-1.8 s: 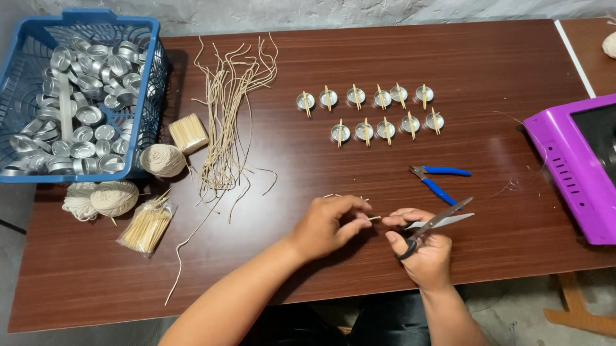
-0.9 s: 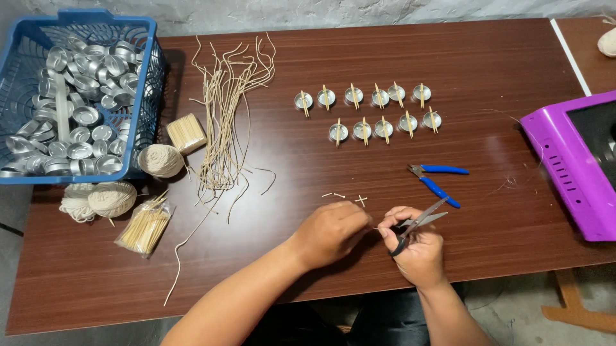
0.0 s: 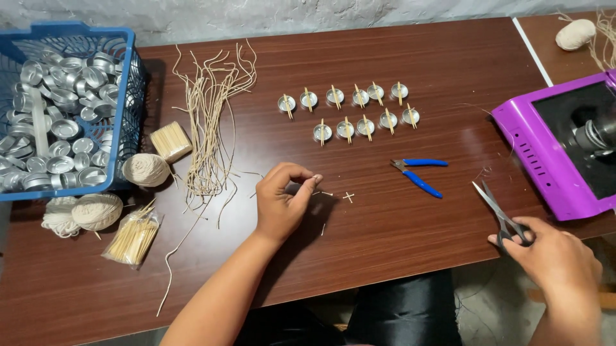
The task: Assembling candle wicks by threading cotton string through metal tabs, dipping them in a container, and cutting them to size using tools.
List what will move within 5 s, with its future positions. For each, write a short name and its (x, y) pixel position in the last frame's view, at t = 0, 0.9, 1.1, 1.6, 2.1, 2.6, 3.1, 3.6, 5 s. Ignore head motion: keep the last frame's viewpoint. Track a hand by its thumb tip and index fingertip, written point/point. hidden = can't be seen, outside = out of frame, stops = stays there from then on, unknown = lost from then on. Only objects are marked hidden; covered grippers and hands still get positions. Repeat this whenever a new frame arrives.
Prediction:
black-handled scissors: (502, 217) (493, 196) stops
short wick piece: (349, 198) (349, 198) (349, 198) (349, 198) (349, 198) (349, 198) (339, 196) (328, 190) (321, 191)
left hand: (317, 176)/(312, 180) (312, 174)/(309, 164) (316, 181)/(312, 170) (313, 204)/(314, 190) (309, 195)/(306, 193) (310, 193)/(312, 184) (320, 196)/(320, 193) (321, 199)/(321, 192) (311, 196)/(315, 190)
right hand: (492, 234)/(512, 226) (500, 221)/(513, 223) (497, 214)/(504, 207) (340, 200)/(339, 189) (331, 190)/(336, 188) (349, 178)/(348, 171) (346, 198)/(345, 193) (334, 186)/(332, 184) (332, 216)/(327, 196)

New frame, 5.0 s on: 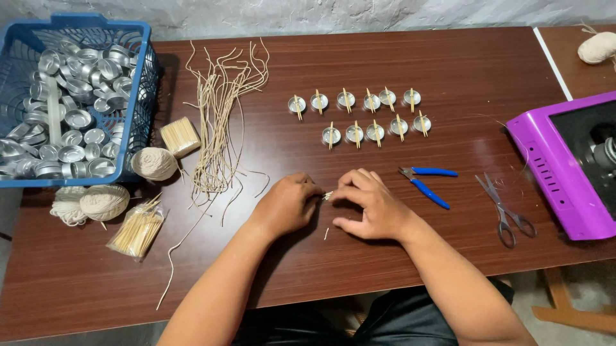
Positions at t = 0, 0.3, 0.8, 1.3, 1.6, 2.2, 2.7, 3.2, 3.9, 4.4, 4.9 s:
short wick piece: (326, 234) (323, 233) (332, 196) stops
left hand: (316, 200)/(321, 194) (313, 199)/(319, 192) (314, 203)/(322, 192) (317, 201)/(323, 195) (322, 206)/(324, 195) (319, 194)/(318, 194) (324, 192)/(317, 192) (330, 190)/(323, 191) (331, 192)/(334, 190) (332, 195)/(336, 194) (332, 193)/(332, 195)
right hand: (336, 222)/(333, 201) (326, 233)/(328, 229) (335, 200)/(336, 187) (334, 198)/(331, 193) (334, 197)/(332, 193) (335, 195)/(334, 191) (338, 189)/(335, 188) (341, 189)/(340, 189) stops

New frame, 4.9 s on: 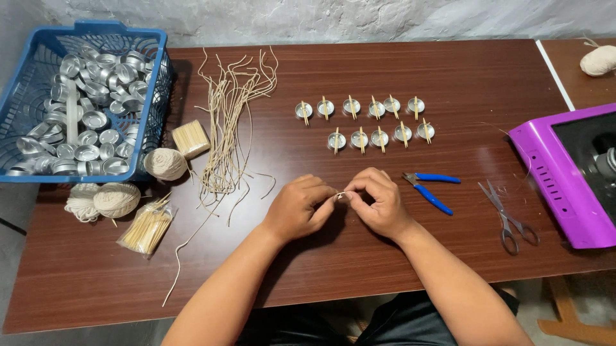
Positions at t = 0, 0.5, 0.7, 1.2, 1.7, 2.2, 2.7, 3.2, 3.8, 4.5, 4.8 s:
aluminium tealight cup: hidden hidden hidden hidden hidden (271, 133) (317, 183) stops
short wick piece: (342, 193) (342, 184) (343, 183) (342, 182) (341, 183) (345, 181) (351, 180) (348, 181) stops
left hand: (336, 196)/(337, 198) (296, 160)/(299, 170) (203, 91)/(207, 94) (128, 111)/(120, 97) (127, 113)/(119, 104) (267, 135)/(275, 121) (317, 181)/(321, 171) (320, 194)/(319, 171) stops
right hand: (347, 190)/(346, 192) (349, 182)/(348, 186) (350, 182)/(348, 186) (349, 183)/(348, 188) (348, 183)/(347, 189) (353, 182)/(352, 185) stops

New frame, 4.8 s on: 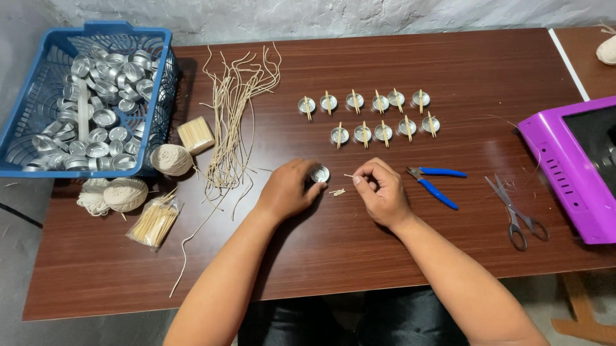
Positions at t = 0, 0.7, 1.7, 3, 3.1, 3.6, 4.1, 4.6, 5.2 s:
left hand: (321, 185)/(319, 166) (323, 187)/(318, 157) (329, 186)/(333, 185) (215, 175)/(211, 169) (176, 196)/(167, 187) (165, 224)/(145, 209) (177, 222)/(165, 203) (173, 203)/(170, 200) (232, 181)/(233, 175)

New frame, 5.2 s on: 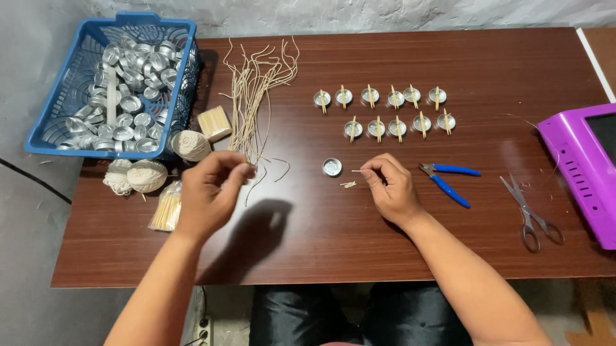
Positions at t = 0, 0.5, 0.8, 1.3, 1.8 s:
wooden toothpicks: (249, 167) (361, 170) (360, 177) stops
short wick piece: (356, 171) (380, 162) (371, 174) (371, 172) (364, 174)
left hand: (246, 167)/(248, 161) (360, 181)/(360, 160) (356, 190)/(356, 167) (354, 183)/(355, 169) (356, 187)/(361, 184)
right hand: (364, 168)/(361, 169) (387, 159)/(382, 161) (376, 167)/(374, 172) (377, 167)/(374, 171) (369, 171)/(366, 172)

